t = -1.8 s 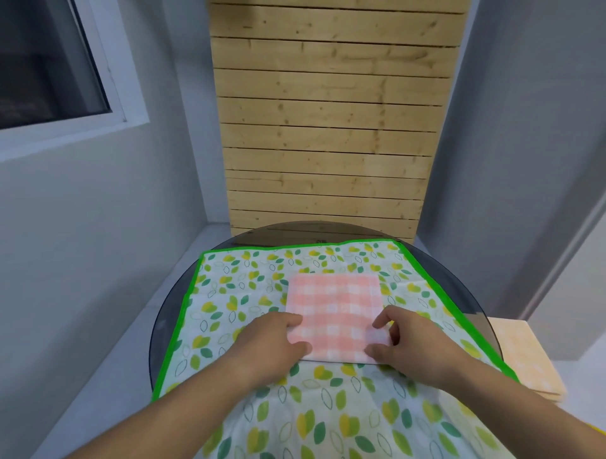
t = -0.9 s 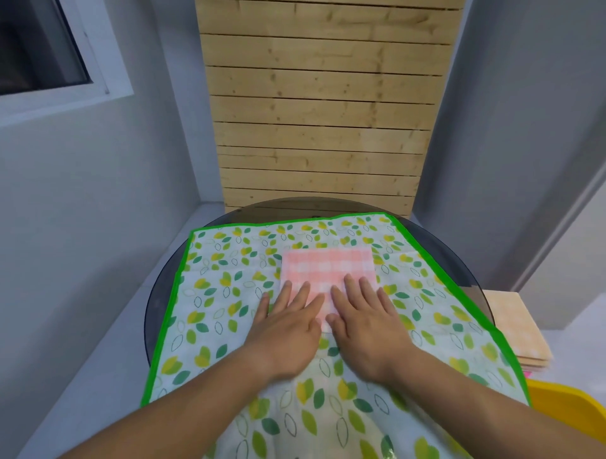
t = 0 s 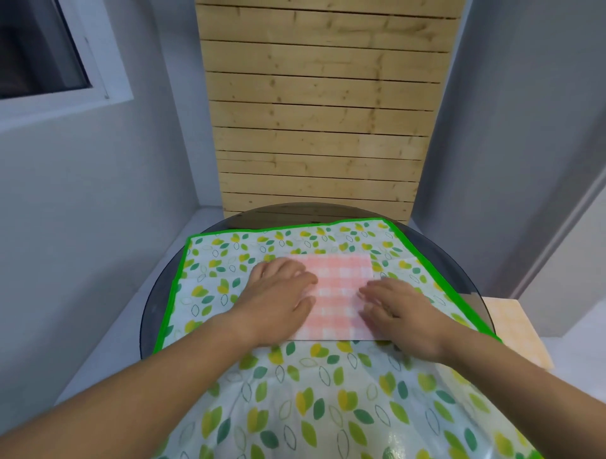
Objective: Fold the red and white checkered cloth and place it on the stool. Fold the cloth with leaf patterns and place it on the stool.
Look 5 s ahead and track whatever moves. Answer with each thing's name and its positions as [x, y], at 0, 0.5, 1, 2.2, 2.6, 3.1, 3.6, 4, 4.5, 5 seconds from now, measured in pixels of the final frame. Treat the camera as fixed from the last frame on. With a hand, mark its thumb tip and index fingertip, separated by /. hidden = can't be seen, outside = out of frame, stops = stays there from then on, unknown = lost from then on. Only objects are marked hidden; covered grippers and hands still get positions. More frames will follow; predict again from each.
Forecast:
pink and white checkered cloth: [331, 295] [326, 304] [333, 304] [358, 291] [531, 310] [565, 333] [484, 317] [481, 323] [491, 323] [511, 321]
left hand: [312, 290]/[319, 272] [320, 284]/[313, 255] [319, 285]/[299, 255] [324, 294]/[311, 269] [515, 322]/[495, 281] [578, 341]/[542, 315] [487, 319]/[464, 305] [494, 326]/[463, 309] [504, 329]/[457, 304] [592, 319]/[544, 280]
right hand: [366, 301]/[356, 282] [331, 281]/[329, 256] [357, 283]/[359, 256] [409, 298]/[403, 284] outside outside [541, 327]/[530, 312] [527, 331]/[521, 317] [549, 327]/[546, 313] outside/[599, 325]

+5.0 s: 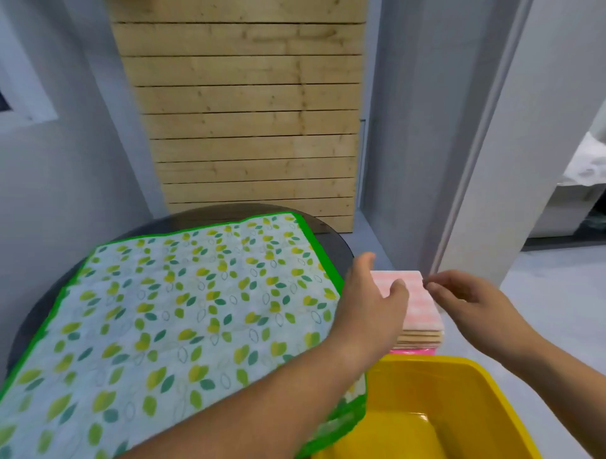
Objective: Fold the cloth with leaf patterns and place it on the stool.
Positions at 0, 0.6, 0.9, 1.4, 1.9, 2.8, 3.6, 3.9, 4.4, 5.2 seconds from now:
leaf-patterned cloth with green trim: [199, 305] [232, 293] [245, 279] [240, 283] [241, 282] [231, 271] [266, 272] [264, 276] [264, 281] [255, 278]
green and white checkered cloth: [343, 424] [191, 443] [196, 402] [218, 335] stops
left hand: [398, 275]/[374, 248] [144, 416]/[156, 346] [151, 375]/[168, 317] [139, 400]/[165, 344] [133, 389]/[148, 352] [115, 323]/[113, 329] [185, 221]/[182, 228] [192, 229]/[186, 236] [196, 240]/[191, 248] [192, 242]/[191, 247]
right hand: [429, 281]/[418, 281] [159, 426]/[176, 357] [156, 405]/[178, 337] [158, 396]/[179, 385] [159, 385]/[172, 387] [229, 331]/[226, 329] [269, 211]/[274, 220] [267, 227]/[274, 234] [271, 241]/[273, 246] [187, 285]/[202, 259]

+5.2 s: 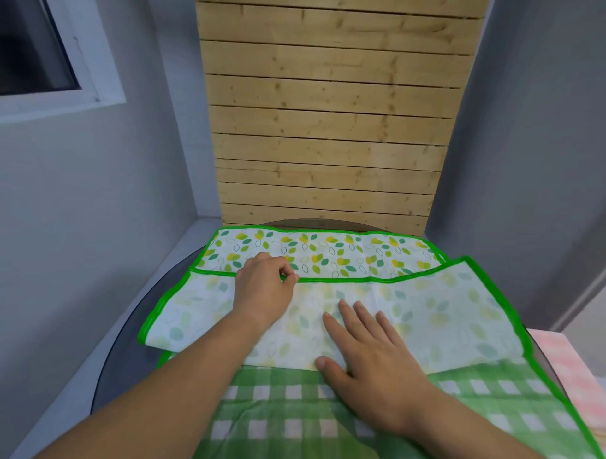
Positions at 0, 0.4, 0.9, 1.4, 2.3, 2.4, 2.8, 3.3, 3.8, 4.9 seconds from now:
leaf-patterned cloth with green trim: [331, 308] [326, 305] [308, 310] [311, 313] [338, 308] [340, 310] [333, 311] [361, 367] [347, 384] [335, 364]
left hand: [294, 271]/[294, 278] [312, 310]/[317, 279] [249, 345]/[249, 307] [246, 333]/[263, 281] [312, 332]/[312, 300] [320, 339]/[318, 324] [313, 373]/[309, 362] [346, 427]/[340, 430] [343, 434]/[324, 348] [343, 434]/[337, 354]
right hand: [319, 349]/[323, 304] [325, 351]/[325, 303] [322, 349]/[324, 307] [322, 350]/[325, 307] [434, 340]/[437, 300] [425, 342]/[425, 313] [380, 371]/[377, 369] [453, 436]/[454, 447] [393, 345]/[391, 350] [348, 253]/[353, 258]

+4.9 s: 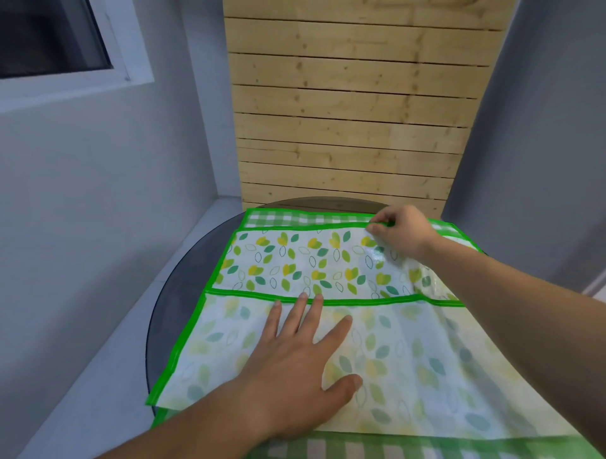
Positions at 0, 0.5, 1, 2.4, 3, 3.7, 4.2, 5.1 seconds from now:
leaf-patterned cloth with green trim: [350, 322] [376, 321] [373, 330] [400, 351] [387, 353] [388, 363] [379, 361] [369, 359]
left hand: [357, 374]/[354, 311] [400, 403]/[396, 333] [401, 424]/[398, 348] [377, 380]/[365, 312] [364, 408]/[381, 354] [365, 418]/[376, 358] [371, 400]/[374, 365] [268, 305]/[248, 269]
right hand: [366, 227]/[371, 232] [387, 192]/[387, 202] [391, 206]/[387, 214] [425, 376]/[419, 374] [426, 412]/[422, 412] [438, 427]/[440, 427] [376, 345]/[380, 299] [381, 347]/[378, 302]

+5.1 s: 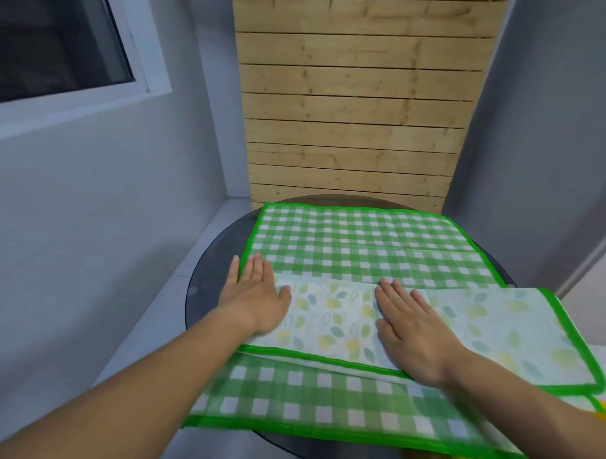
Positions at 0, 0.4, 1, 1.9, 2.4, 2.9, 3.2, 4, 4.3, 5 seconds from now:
leaf-patterned cloth with green trim: [369, 326] [368, 333] [368, 325] [365, 295] [363, 293] [363, 305] [364, 304] [365, 312] [367, 314] [380, 321]
left hand: [284, 283]/[266, 255] [359, 314]/[357, 278] [360, 308]/[359, 272] [338, 285]/[333, 283] [347, 343]/[348, 315] [352, 436]/[357, 351] outside/[363, 358] outside/[368, 395] outside/[366, 398] [303, 385]/[349, 361]
right hand: [379, 315]/[376, 280] [378, 317]/[372, 282] [453, 296]/[464, 269] [399, 320]/[386, 304] [396, 355]/[387, 329] outside/[406, 420] outside/[383, 404] outside/[398, 421] outside/[399, 421] [453, 412]/[415, 404]

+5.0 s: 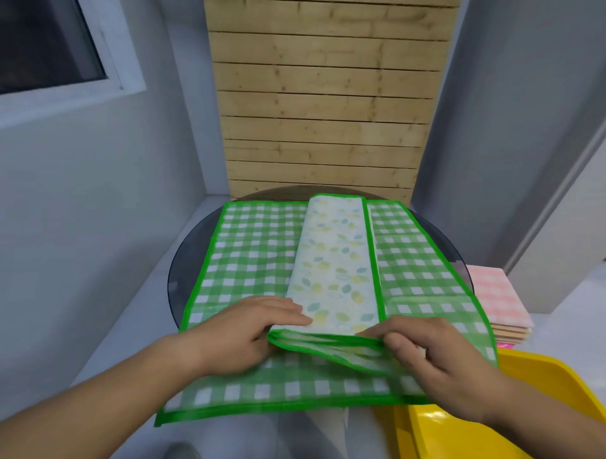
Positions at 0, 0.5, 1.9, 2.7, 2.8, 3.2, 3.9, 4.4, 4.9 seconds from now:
leaf-patterned cloth with green trim: [336, 279] [335, 255] [332, 251] [331, 255] stops
left hand: [275, 340]/[314, 318] [300, 261]/[311, 268] [304, 283]/[299, 256] [315, 307]/[305, 298] [312, 302]/[308, 294] [310, 300]/[307, 280] [304, 299]/[301, 270] [303, 300]/[301, 271] [318, 271]/[311, 241]
right hand: [385, 335]/[362, 340] [378, 281]/[351, 287] [376, 286]/[379, 274] [374, 301]/[374, 301] [372, 300]/[373, 301] [371, 301]/[372, 297] [317, 301]/[333, 266] [376, 296]/[366, 269] [360, 264]/[365, 260]

